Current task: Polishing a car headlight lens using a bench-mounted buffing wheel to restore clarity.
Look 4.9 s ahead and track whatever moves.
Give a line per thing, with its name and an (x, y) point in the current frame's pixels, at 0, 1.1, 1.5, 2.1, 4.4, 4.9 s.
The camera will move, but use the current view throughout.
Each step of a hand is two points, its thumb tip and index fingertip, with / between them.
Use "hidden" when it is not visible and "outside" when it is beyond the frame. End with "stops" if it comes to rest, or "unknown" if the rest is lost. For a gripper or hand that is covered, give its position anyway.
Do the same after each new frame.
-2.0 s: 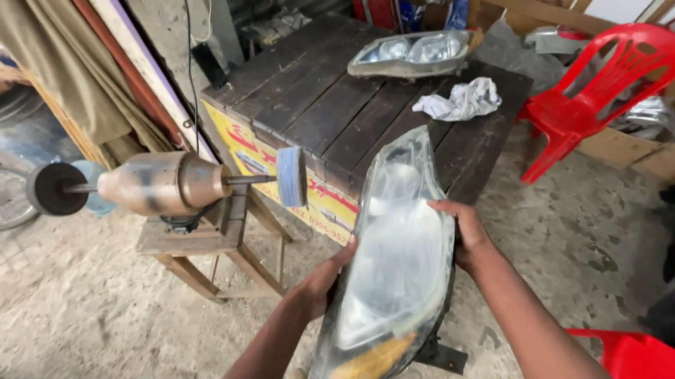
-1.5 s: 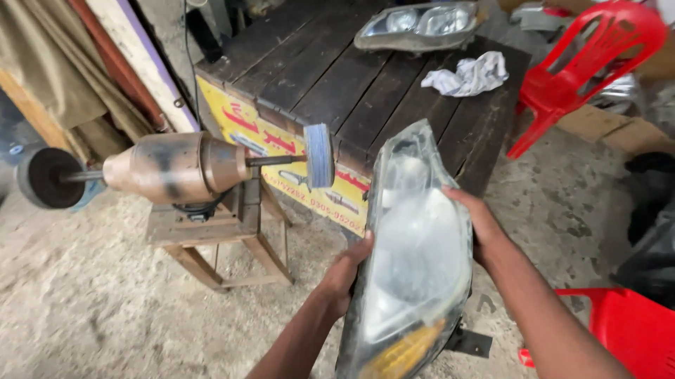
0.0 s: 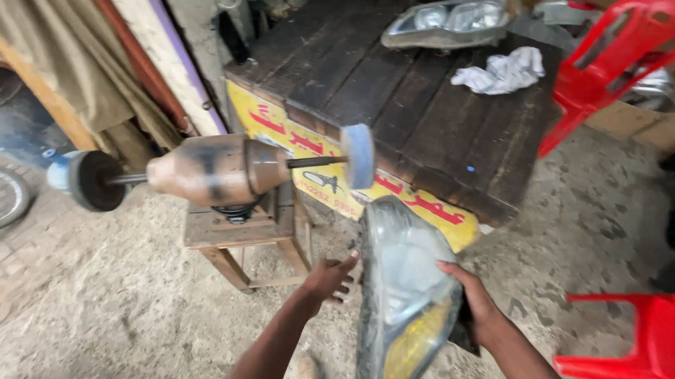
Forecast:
cloudy headlight with amber indicator: (406, 290) (376, 279) (375, 278) (376, 273) hidden (392, 261)
small blue polishing compound piece: (470, 168) (470, 168) (470, 168) (470, 168) (483, 176) (426, 210)
left hand: (356, 254)/(354, 270) (245, 219)/(230, 227) (247, 221)/(234, 228) (248, 226)/(240, 236) unknown
right hand: (437, 263)/(422, 273) (397, 266)/(393, 281) (394, 266)/(392, 277) (394, 261)/(390, 276) (476, 180)/(475, 182) (423, 214)/(421, 209)

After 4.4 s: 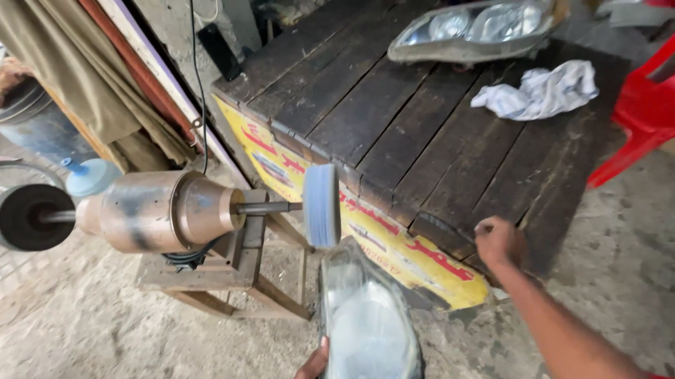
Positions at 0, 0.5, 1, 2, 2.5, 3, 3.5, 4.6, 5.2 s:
cloudy headlight with amber indicator: hidden (336, 359) (308, 353) (308, 329) (307, 324) (307, 319) (302, 329) (301, 314) (299, 310)
small blue polishing compound piece: (486, 227) (383, 293) (343, 285) (332, 266) (331, 265) (324, 266) (329, 276) (319, 262) (323, 254)
right hand: (478, 231)/(476, 233) (382, 296)/(383, 286) (341, 290)/(349, 278) (332, 268)/(338, 268) (333, 269)/(334, 264) (330, 267)/(334, 267) (329, 282)/(336, 275) (320, 265)/(328, 260) (323, 256)/(329, 251)

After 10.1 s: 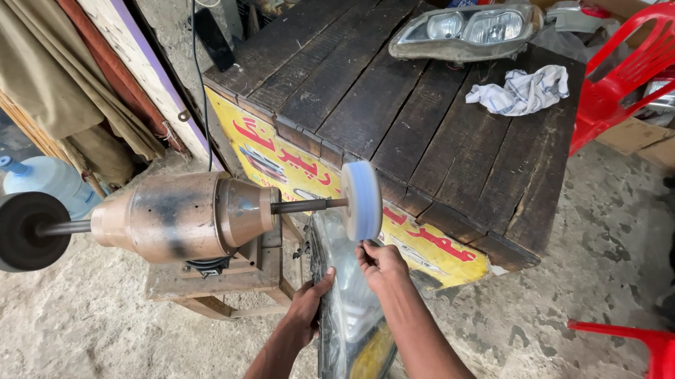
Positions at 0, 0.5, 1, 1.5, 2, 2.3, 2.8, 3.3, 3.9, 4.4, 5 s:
cloudy headlight with amber indicator: (351, 300) (356, 296) (353, 291) (348, 290) (346, 289) (346, 289) (346, 292) (353, 291) (353, 290) (355, 288) (366, 276)
small blue polishing compound piece: (363, 244) (374, 257) (364, 246) (360, 245) (358, 244) (358, 244) (353, 244) (368, 243) (365, 243) (366, 242) (425, 207)
right hand: (362, 245)/(364, 241) (372, 258)/(375, 254) (364, 249)/(365, 245) (361, 248)/(362, 245) (359, 248)/(359, 244) (358, 247)/(357, 244) (352, 247)/(352, 244) (367, 247)/(367, 243) (365, 247)/(364, 244) (366, 247)/(365, 243) (450, 233)/(449, 230)

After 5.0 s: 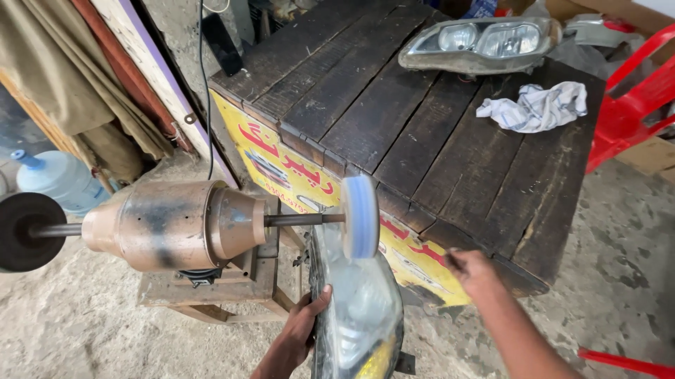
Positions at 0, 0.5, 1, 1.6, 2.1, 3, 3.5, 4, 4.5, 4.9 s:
cloudy headlight with amber indicator: (359, 298) (369, 298) (359, 328) outside outside outside outside outside outside outside
small blue polishing compound piece: (425, 227) (469, 203) stops
left hand: (330, 286)/(328, 295) (340, 288)/(343, 294) (326, 315)/(352, 325) (304, 349)/outside (312, 351)/(333, 349) (321, 337)/(329, 354) (297, 360)/(315, 363) (290, 363)/(311, 369) (290, 369)/(292, 378) (299, 367)/outside
right hand: (451, 254)/(450, 251) (446, 251)/(441, 260) (386, 302)/(386, 307) outside/(394, 364) outside/(396, 378) (388, 361)/(375, 354) outside outside outside outside

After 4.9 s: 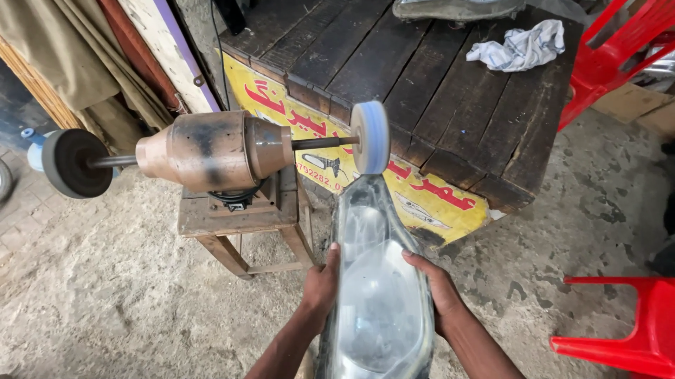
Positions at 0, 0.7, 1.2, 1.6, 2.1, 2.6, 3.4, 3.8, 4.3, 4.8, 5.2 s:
cloudy headlight with amber indicator: (381, 293) (389, 294) (372, 292) (373, 290) (380, 287) (387, 284) (385, 285) (375, 282) (374, 275) (369, 270) (366, 270)
left hand: (335, 246)/(347, 273) (341, 245)/(342, 273) (323, 246)/(336, 274) (325, 244)/(340, 270) (330, 242)/(344, 269) (336, 237)/(348, 270) (337, 241)/(335, 273) (328, 236)/(337, 266) (333, 222)/(313, 240) (341, 218)/(332, 245) (323, 225)/(332, 262)
right hand: (404, 255)/(391, 264) (412, 255)/(398, 262) (392, 247)/(384, 253) (393, 243)/(385, 249) (398, 240)/(390, 245) (406, 239)/(395, 245) (407, 246)/(397, 247) (397, 238)/(386, 243) (401, 230)/(392, 229) (394, 223)/(388, 229) (392, 226)/(386, 220)

